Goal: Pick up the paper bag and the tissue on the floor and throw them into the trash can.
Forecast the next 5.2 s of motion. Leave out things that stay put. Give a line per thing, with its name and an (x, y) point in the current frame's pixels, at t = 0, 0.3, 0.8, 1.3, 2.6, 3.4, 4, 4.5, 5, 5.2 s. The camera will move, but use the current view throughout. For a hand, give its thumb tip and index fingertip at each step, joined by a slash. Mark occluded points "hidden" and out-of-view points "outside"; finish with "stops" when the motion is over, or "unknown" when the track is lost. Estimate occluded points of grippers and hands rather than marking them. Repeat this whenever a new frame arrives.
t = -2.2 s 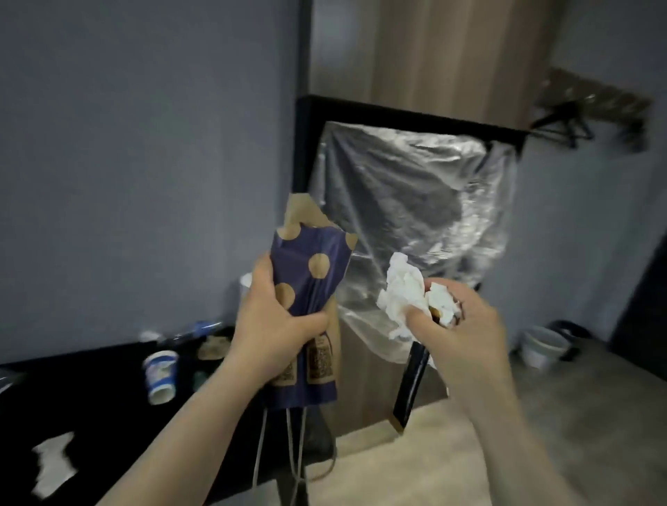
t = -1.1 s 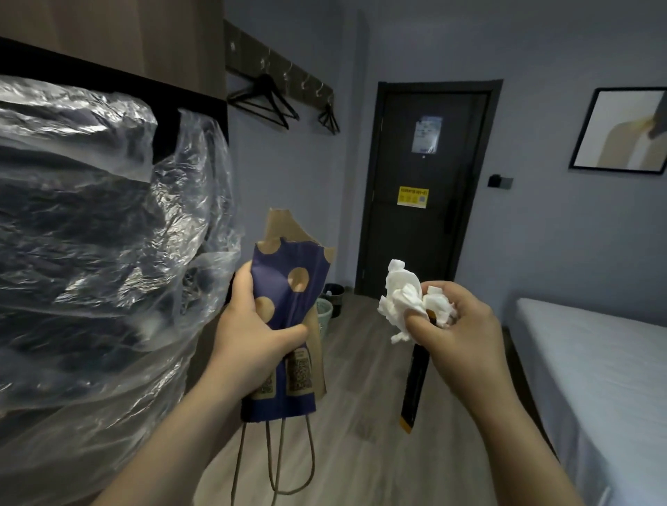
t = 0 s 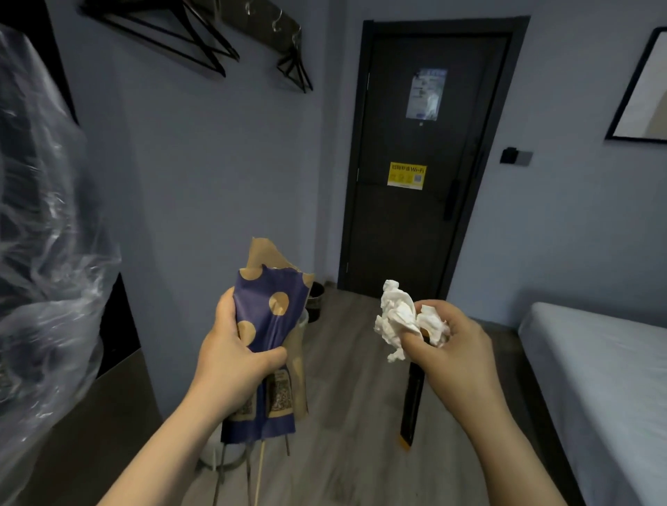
blue polka-dot paper bag: (268, 334) (275, 288) (276, 257) (301, 231) (308, 226) (312, 268) (307, 293) stops
crumpled white tissues with black wrapper: (406, 321) (383, 284) (354, 256) (360, 233) (345, 225) (341, 264) (338, 290) (316, 295) stops
left hand: (283, 350)/(251, 287) (286, 286)/(261, 245) (283, 251)/(269, 222) (313, 222)/(302, 202) (318, 212)/(307, 204) (322, 253)/(310, 252) (316, 282)/(309, 283) (310, 278)/(307, 278) (305, 263)/(303, 264) (308, 247)/(304, 247)
right hand: (403, 328)/(403, 315) (368, 276)/(368, 265) (336, 237)/(334, 231) (353, 215)/(353, 210) (340, 207)/(340, 201) (339, 241)/(340, 241) (334, 267)/(335, 267) (315, 272)/(317, 273) (319, 262)/(317, 263) (320, 245)/(317, 245)

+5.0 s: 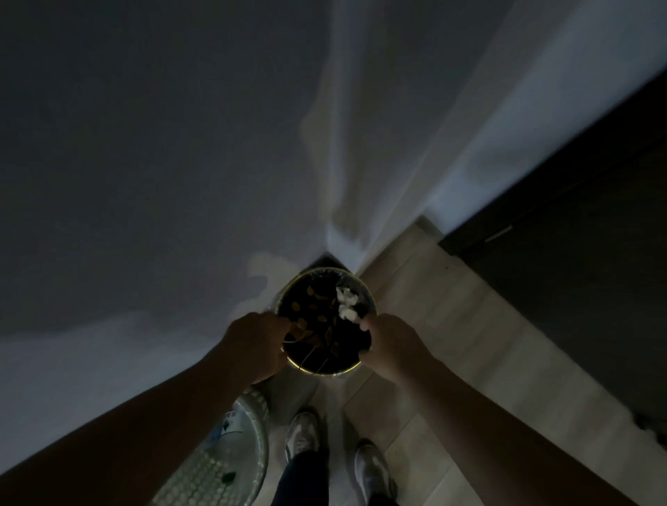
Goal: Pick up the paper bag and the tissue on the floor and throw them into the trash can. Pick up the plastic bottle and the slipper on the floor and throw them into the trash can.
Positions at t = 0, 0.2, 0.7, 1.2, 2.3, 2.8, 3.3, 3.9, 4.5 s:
right hand: (360, 347)/(361, 322) (378, 347)/(372, 311) unknown

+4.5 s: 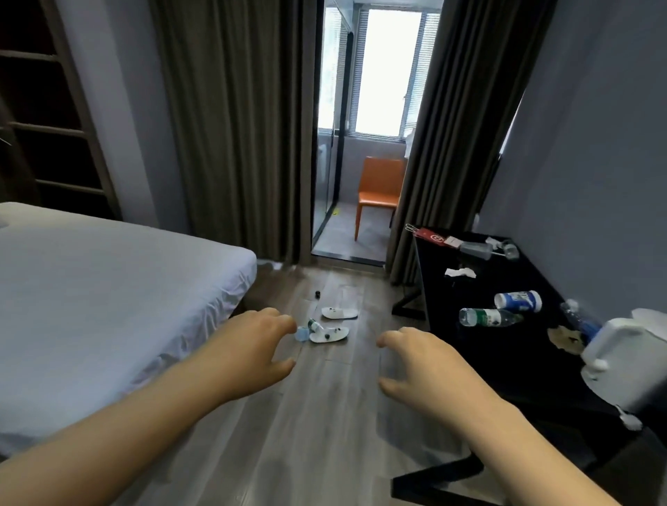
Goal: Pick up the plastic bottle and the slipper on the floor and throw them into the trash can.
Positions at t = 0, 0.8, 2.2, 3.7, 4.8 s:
plastic bottle with green cap: (317, 329) (317, 329) (317, 329) (317, 325) (309, 317)
left hand: (304, 352)/(303, 324) (300, 245)/(301, 238) (295, 229)/(294, 229) (311, 321)/(315, 313) (305, 320)/(304, 316)
right hand: (375, 373)/(368, 336) (335, 257)/(336, 247) (319, 227)/(319, 228) (323, 319)/(323, 314) (330, 334)/(332, 321)

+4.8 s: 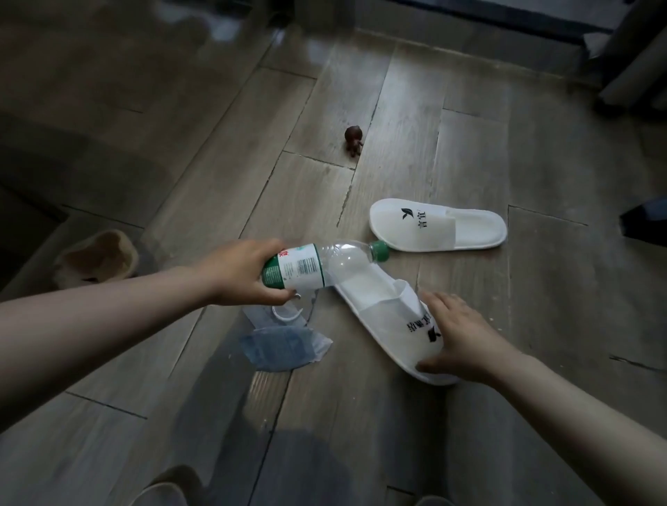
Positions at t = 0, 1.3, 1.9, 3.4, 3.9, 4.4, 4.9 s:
plastic bottle with green cap: (316, 266) (222, 246) (217, 247) (287, 153) hidden hidden hidden
white slipper: (396, 320) (324, 288) (319, 308) (507, 275) hidden hidden hidden
blue face mask: (283, 347) (273, 315) (266, 308) (449, 159) hidden hidden hidden
left hand: (292, 295)/(289, 264) (214, 273)/(193, 253) (210, 273)/(188, 255) (285, 149)/(250, 156) unknown
right hand: (413, 366)/(420, 287) (266, 335)/(311, 255) (261, 317)/(293, 275) (435, 167)/(439, 181) unknown

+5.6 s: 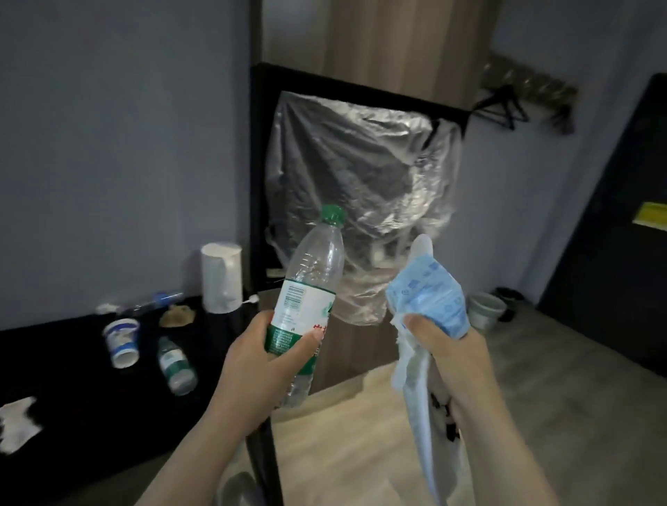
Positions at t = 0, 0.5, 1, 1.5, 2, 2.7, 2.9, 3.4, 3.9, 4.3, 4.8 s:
plastic bottle with green cap: (305, 303) (537, 289) (500, 240) (521, 237) (556, 230) (551, 219) (553, 223) (564, 221) (542, 229) (532, 237) (523, 250)
white slipper: (430, 386) (664, 407) (564, 313) (567, 291) (599, 274) (590, 250) (595, 250) (609, 243) (588, 236) (579, 236) (569, 236)
blue face mask: (427, 295) outside (585, 262) (578, 255) (605, 247) (596, 233) (599, 233) (607, 229) (585, 226) (575, 228) (559, 230)
left hand: (317, 330)/(303, 321) (547, 313)/(531, 304) (504, 254)/(494, 251) (523, 248)/(517, 245) (560, 238)/(552, 238) (554, 224)/(547, 227) (557, 229)/(552, 227) (569, 222)/(559, 227) (546, 231)/(536, 232) (534, 239)/(527, 239) (526, 251)/(518, 252)
right hand: (405, 321)/(410, 321) (642, 337)/(646, 336) (562, 275)/(567, 274) (563, 265)/(569, 266) (592, 255)/(596, 256) (586, 237)/(588, 240) (590, 237)/(592, 239) (601, 232)/(602, 235) (580, 229)/(582, 231) (572, 231)/(574, 230) (557, 233)/(560, 231)

